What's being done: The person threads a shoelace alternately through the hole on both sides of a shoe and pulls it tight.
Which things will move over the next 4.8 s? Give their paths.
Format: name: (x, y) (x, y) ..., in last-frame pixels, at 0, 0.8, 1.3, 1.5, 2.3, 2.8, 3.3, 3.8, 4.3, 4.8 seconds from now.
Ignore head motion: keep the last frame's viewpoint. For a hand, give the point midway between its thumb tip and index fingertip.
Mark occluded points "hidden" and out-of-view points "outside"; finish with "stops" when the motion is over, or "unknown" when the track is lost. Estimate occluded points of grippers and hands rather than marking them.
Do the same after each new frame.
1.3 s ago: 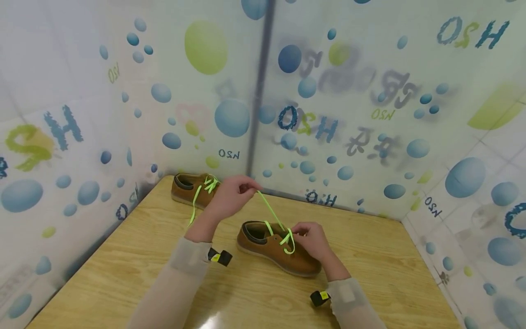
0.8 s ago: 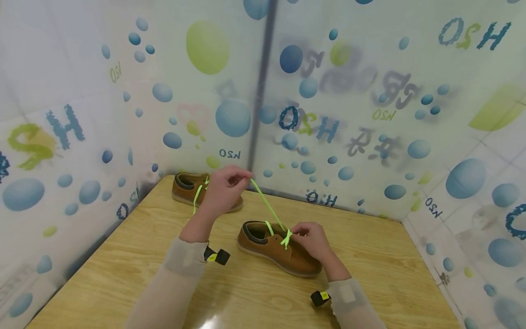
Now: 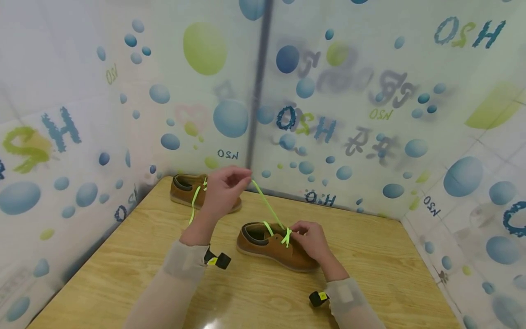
neon green shoelace: (279, 223) (268, 227) (260, 232) (262, 232) (276, 236) (277, 237) (277, 238) (278, 238) (284, 237) (287, 234)
left hand: (246, 177) (252, 181) (265, 209) (267, 218) (269, 234) (269, 236) stops
right hand: (285, 232) (281, 232) (275, 239) (274, 240) (275, 240) (275, 241) (275, 241) (275, 238) (284, 230) (297, 222)

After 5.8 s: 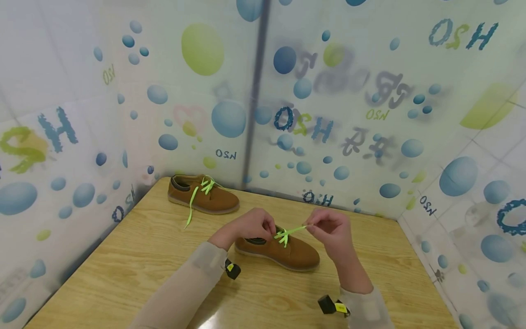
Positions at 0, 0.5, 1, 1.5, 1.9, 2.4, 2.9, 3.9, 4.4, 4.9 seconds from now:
neon green shoelace: (286, 234) (279, 247) (276, 242) (274, 247) (273, 246) (273, 241) (277, 247) (277, 249) (276, 248) (278, 243)
left hand: (268, 238) (267, 231) (265, 219) (256, 220) (259, 217) (251, 191) (269, 217) (269, 235) (273, 231) (267, 229)
right hand: (303, 226) (287, 261) (265, 292) (279, 235) (275, 232) (276, 238) (277, 233) (278, 232) (279, 231) (298, 216)

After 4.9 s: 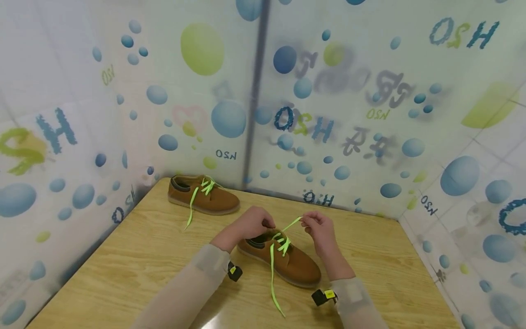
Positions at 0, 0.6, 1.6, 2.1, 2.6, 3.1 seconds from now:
brown leather shoe: (280, 260) (280, 259) (280, 256) (254, 254) (206, 241) (184, 221)
left hand: (268, 230) (267, 231) (257, 233) (224, 235) (175, 222) unknown
right hand: (299, 216) (318, 209) (303, 262) (277, 262) (233, 253) (214, 232)

